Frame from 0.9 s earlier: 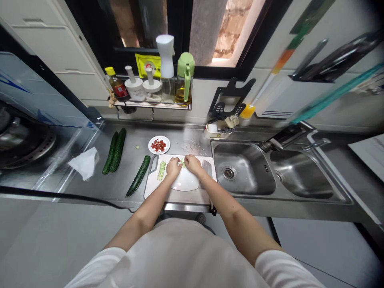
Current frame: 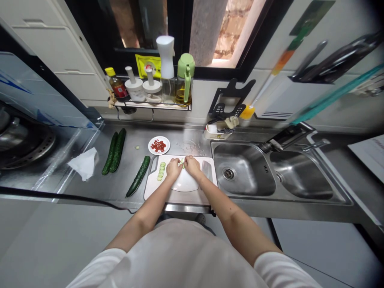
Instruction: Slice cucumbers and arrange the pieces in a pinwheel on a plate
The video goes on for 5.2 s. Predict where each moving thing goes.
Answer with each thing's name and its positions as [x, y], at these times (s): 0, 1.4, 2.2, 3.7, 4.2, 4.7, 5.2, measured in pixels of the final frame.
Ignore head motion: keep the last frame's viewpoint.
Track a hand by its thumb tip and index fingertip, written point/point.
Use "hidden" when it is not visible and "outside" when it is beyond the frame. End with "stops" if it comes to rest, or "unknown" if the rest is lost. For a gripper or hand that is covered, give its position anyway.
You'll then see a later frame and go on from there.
left hand: [181, 164]/[180, 162] [181, 164]/[180, 163] [181, 163]/[181, 163] [178, 169]/[179, 168] [172, 178]/[173, 178] [157, 179]/[156, 177] [160, 179]/[157, 177]
right hand: [186, 161]/[185, 161] [185, 165]/[184, 163] [184, 166]/[184, 165] [188, 172]/[187, 169] [186, 181]/[184, 179] [186, 186]/[184, 185] [189, 186]/[187, 185]

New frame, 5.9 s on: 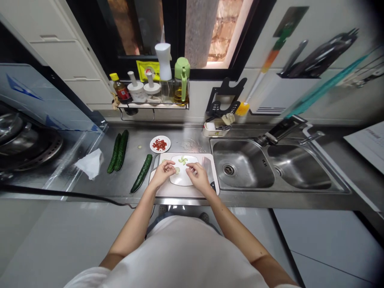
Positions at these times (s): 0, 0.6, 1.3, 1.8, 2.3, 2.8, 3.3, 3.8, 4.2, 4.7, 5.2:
thin cucumber slice: [177, 170] [184, 171] [190, 170] [191, 169] [195, 171] stops
left hand: [174, 169]/[172, 165] [187, 171]/[184, 164] [190, 169]/[189, 164] [192, 168]/[190, 163] [193, 171]/[194, 166] stops
right hand: [189, 171]/[187, 168] [187, 169]/[186, 171] [192, 169]/[191, 171] [195, 169]/[193, 171] [198, 171]/[197, 173] stops

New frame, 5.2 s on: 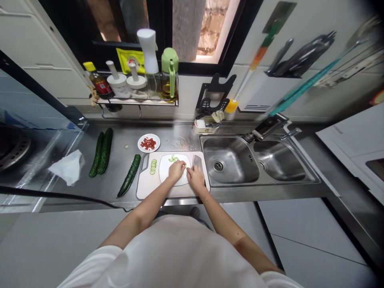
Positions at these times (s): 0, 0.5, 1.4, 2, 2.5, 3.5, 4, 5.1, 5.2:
thin cucumber slice: [152, 172] [152, 172] [152, 172] [152, 172] [151, 172] [160, 169] [170, 171] [172, 168] [172, 168]
left hand: [184, 166]/[186, 165] [184, 166]/[186, 165] [182, 168]/[182, 166] [158, 174]/[158, 172] [152, 172]/[148, 171] [159, 168]/[157, 166] [172, 171]/[168, 167] [171, 169]/[172, 163] [171, 170]/[171, 162]
right hand: [188, 172]/[187, 170] [188, 171]/[187, 170] [186, 173]/[186, 172] [182, 179]/[181, 180] [181, 179]/[180, 181] [179, 174]/[177, 172] [173, 168]/[172, 169] [176, 168]/[176, 170] [175, 168]/[175, 171]

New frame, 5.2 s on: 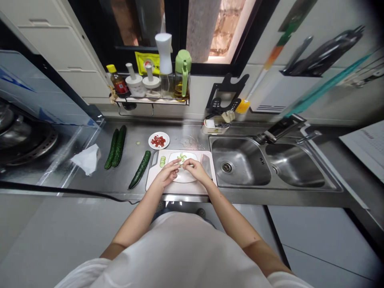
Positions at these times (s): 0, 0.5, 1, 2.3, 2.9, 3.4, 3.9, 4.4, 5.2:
thin cucumber slice: [181, 164] [182, 163] [186, 162] [194, 164] stops
left hand: [180, 166]/[181, 159] [183, 164]/[180, 158] [186, 164]/[181, 162] [193, 167]/[192, 166] [192, 166]/[192, 165] stops
right hand: [184, 165]/[184, 167] [182, 163]/[185, 166] [185, 161]/[190, 163] [197, 164]/[196, 163] [200, 162]/[199, 162] [197, 169]/[195, 167] stops

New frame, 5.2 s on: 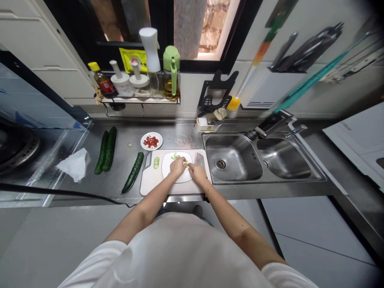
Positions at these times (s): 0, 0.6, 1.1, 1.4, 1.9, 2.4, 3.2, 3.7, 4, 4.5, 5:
left hand: [186, 163]/[186, 162] [186, 168]/[188, 166] [186, 169]/[189, 166] [186, 169]/[189, 166] [185, 169]/[188, 166] [185, 169]/[188, 166] [185, 168]/[188, 165] [184, 169]/[188, 165] [185, 168]/[188, 166] [181, 165]/[185, 162] [161, 170]/[164, 167]

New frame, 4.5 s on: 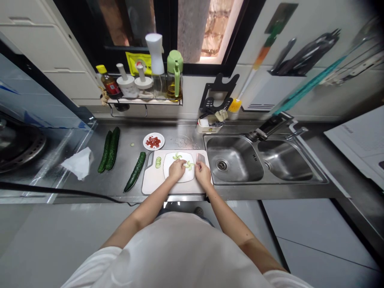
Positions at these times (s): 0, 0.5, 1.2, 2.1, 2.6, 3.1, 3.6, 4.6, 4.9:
thin cucumber slice: [158, 166] [158, 166] [157, 165] [164, 165] [174, 168] [175, 170] [177, 168] stops
left hand: [182, 165]/[186, 162] [163, 169]/[165, 166] [157, 166]/[155, 164] [165, 165]/[162, 163] [176, 168]/[172, 164] [173, 165]/[173, 166] [176, 166]/[175, 163] [177, 167]/[176, 159] [178, 167]/[177, 159]
right hand: [197, 165]/[195, 164] [197, 169]/[194, 167] [196, 170]/[193, 169] [190, 169]/[187, 167] [177, 166]/[175, 166] [179, 167]/[177, 169] stops

